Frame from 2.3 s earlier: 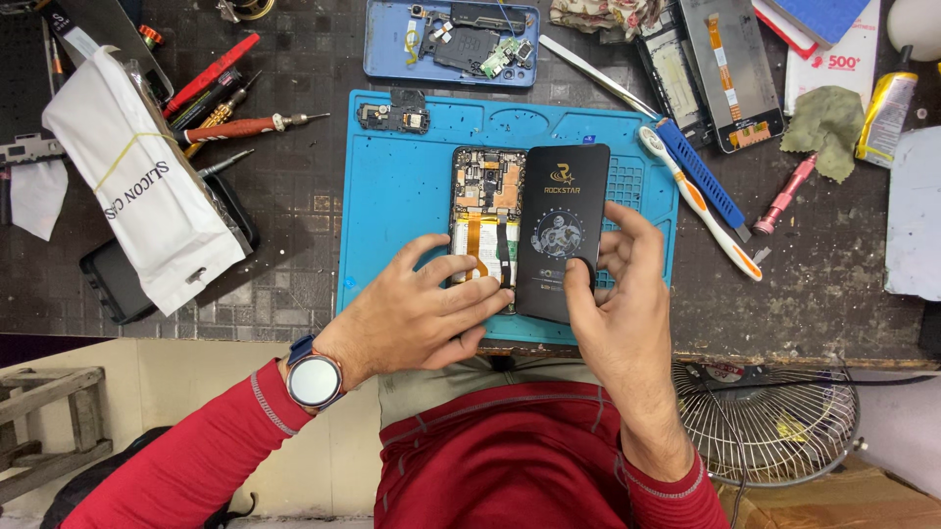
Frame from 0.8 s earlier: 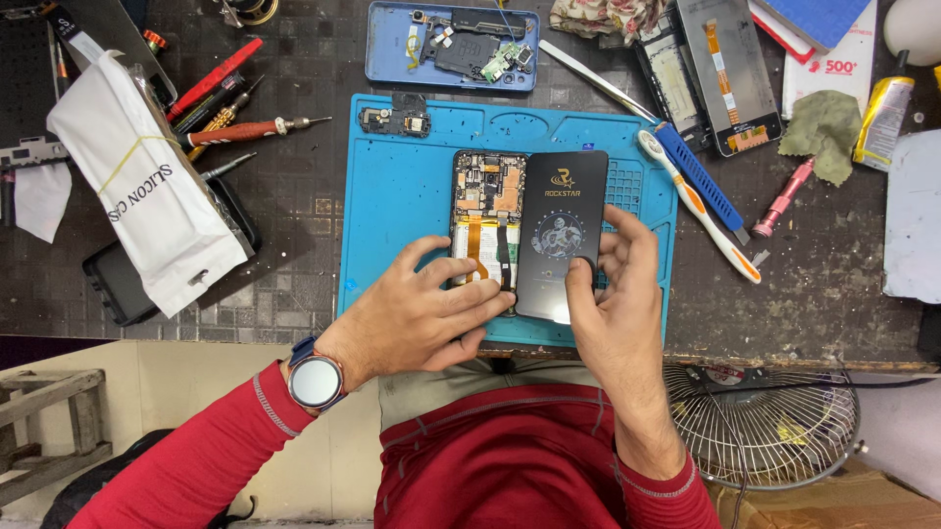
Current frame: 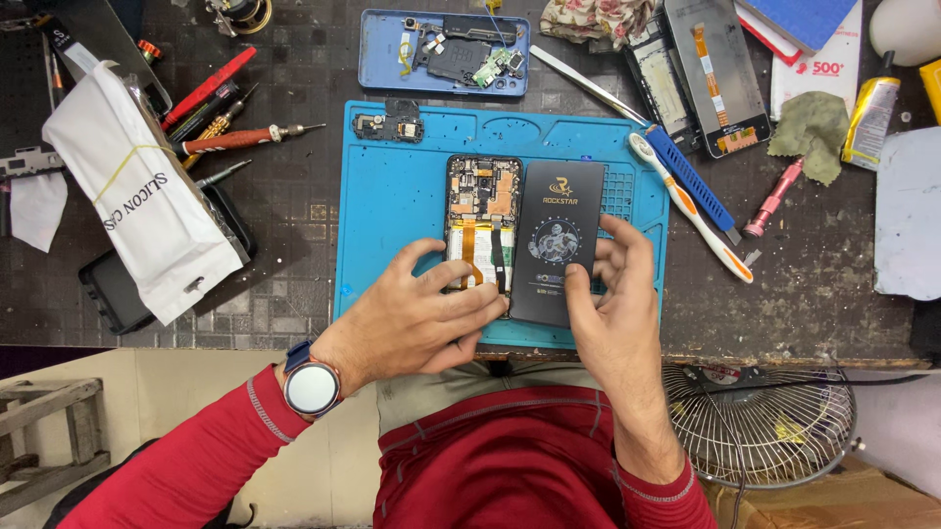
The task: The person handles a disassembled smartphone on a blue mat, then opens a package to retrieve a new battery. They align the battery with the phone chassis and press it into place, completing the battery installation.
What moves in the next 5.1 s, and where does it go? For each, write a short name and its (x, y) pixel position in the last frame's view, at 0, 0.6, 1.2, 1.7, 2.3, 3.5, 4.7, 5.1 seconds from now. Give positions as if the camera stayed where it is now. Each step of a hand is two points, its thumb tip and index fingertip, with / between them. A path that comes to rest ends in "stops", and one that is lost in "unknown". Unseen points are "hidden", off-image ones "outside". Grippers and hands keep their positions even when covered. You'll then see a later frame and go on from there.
left hand: (476, 334)/(503, 303) (479, 342)/(505, 304) (475, 341)/(503, 305) (480, 340)/(503, 301) (481, 340)/(501, 303) (483, 349)/(486, 295) (473, 328)/(479, 265) (474, 328)/(481, 265)
right hand: (574, 267)/(604, 219) (558, 285)/(599, 231) (561, 305)/(593, 263) (567, 304)/(593, 264) (569, 305)/(593, 266) (483, 376)/(502, 322) (493, 363)/(509, 313) (492, 371)/(510, 312)

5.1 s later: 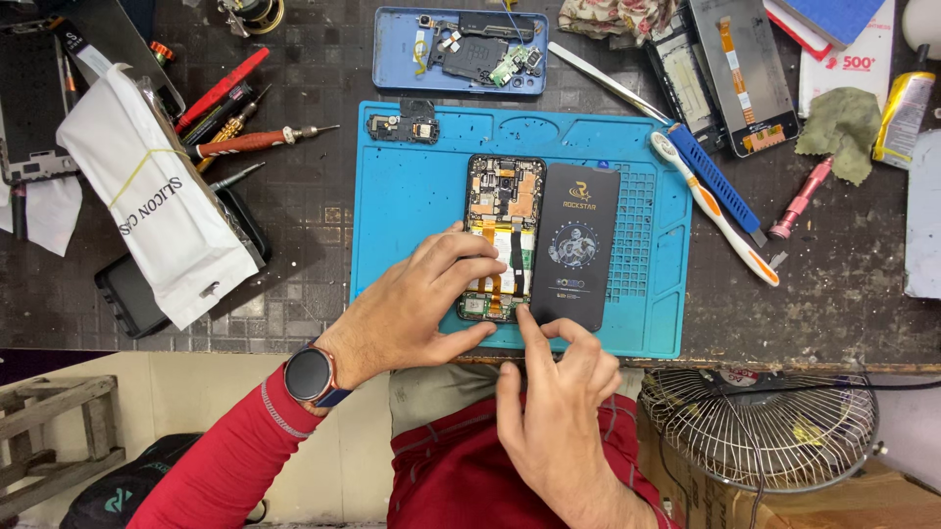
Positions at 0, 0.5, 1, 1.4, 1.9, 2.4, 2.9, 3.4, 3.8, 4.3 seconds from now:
opened smartphone chassis with exposed circuitry: (503, 237) (503, 237) (503, 237) (497, 240) (503, 242) (512, 237) (517, 239) (480, 205) (482, 212) (492, 219)
black Rockstar replacement screen panel: (575, 247) (575, 247) (575, 247) (571, 252) (570, 254) (572, 252) (595, 244) (617, 231) (598, 224) (597, 228)
left hand: (490, 329)/(497, 265) (490, 329)/(496, 264) (504, 307)/(424, 239) (515, 284)/(439, 241) (521, 272)/(473, 258) (537, 272)/(488, 235) (541, 267)/(528, 220) (515, 276)/(517, 231) (522, 296)/(522, 270) (531, 295)/(527, 269)
right hand: (508, 372)/(526, 312) (484, 388)/(524, 316) (540, 308)/(607, 255) (530, 290)/(617, 228) (536, 287)/(610, 230) (548, 292)/(617, 237) (586, 288)/(591, 254) (596, 285)/(605, 254) (574, 277)/(594, 251) (575, 278)/(600, 250)

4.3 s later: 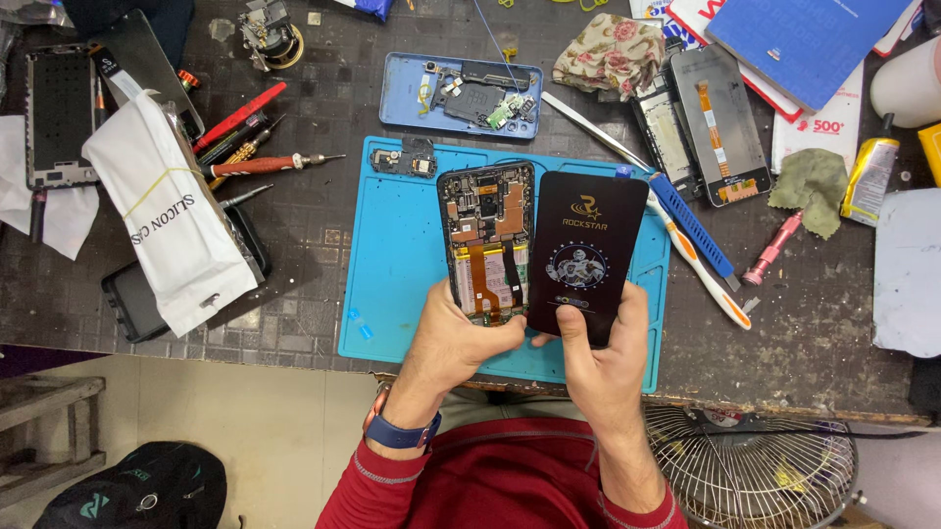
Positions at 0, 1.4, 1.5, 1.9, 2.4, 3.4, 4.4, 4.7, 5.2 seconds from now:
opened smartphone chassis with exposed circuitry: (488, 247) (488, 284) (488, 286) (497, 292) (501, 296) (501, 331) (506, 284) (498, 267) (497, 272)
black Rockstar replacement screen panel: (584, 260) (589, 300) (588, 302) (595, 309) (597, 319) (622, 368) (604, 302) (602, 289) (598, 289)
left hand: (522, 319)/(520, 295) (523, 320)/(525, 306) (523, 321)/(524, 307) (522, 325)/(524, 313) (525, 324)/(525, 318) (528, 330)/(532, 295) (524, 324)/(522, 296) stops
right hand: (563, 306)/(588, 280) (557, 333)/(595, 315) (557, 332)/(596, 316) (556, 334)/(598, 303) (558, 336)/(600, 304) (558, 330)/(591, 331) (566, 331)/(609, 301) (563, 330)/(597, 320) (560, 330)/(595, 319)

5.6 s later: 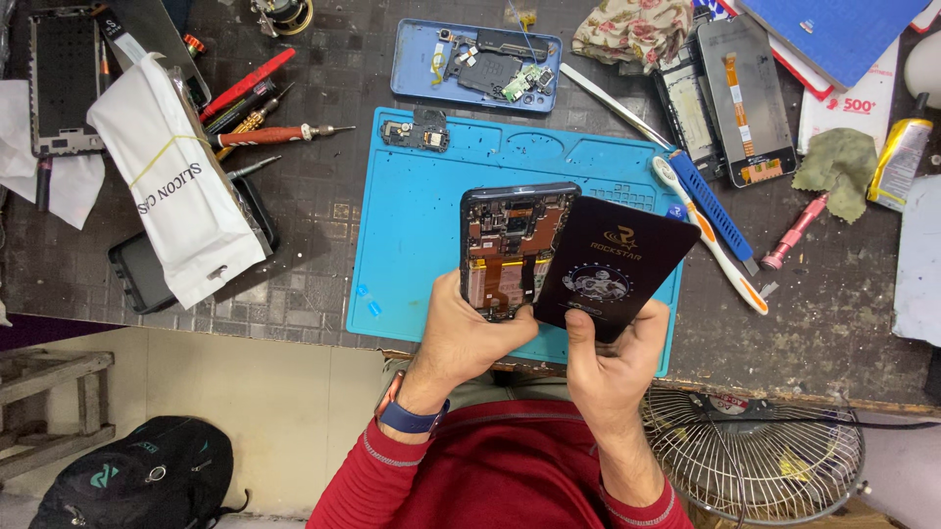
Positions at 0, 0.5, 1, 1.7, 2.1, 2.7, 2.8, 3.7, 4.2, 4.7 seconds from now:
opened smartphone chassis with exposed circuitry: (513, 251) (510, 239) (506, 246) (486, 252) (474, 256) (480, 246) (460, 247) (397, 250) (435, 246) (500, 259)
black Rockstar replacement screen panel: (612, 269) (604, 254) (584, 264) (564, 263) (558, 268) (564, 258) (548, 257) (486, 249) (529, 254) (582, 274)
white and blue Rockstar combo package: hidden hidden hidden outside outside outside outside outside outside (634, 267)
left hand: (532, 311)/(528, 279) (543, 315)/(530, 275) (544, 320)/(526, 276) (529, 318)/(513, 272) (519, 327)/(502, 276) (525, 318)/(505, 267) (510, 323)/(489, 269) (456, 320)/(436, 273) (490, 326)/(469, 273) (545, 333)/(526, 283)
right hand: (571, 315)/(608, 303) (574, 310)/(608, 284) (573, 313)/(611, 267) (624, 290)/(637, 261) (730, 181)/(745, 158) (562, 41)/(559, 21) outside outside (707, 69)/(713, 45) (655, 353)/(668, 335)

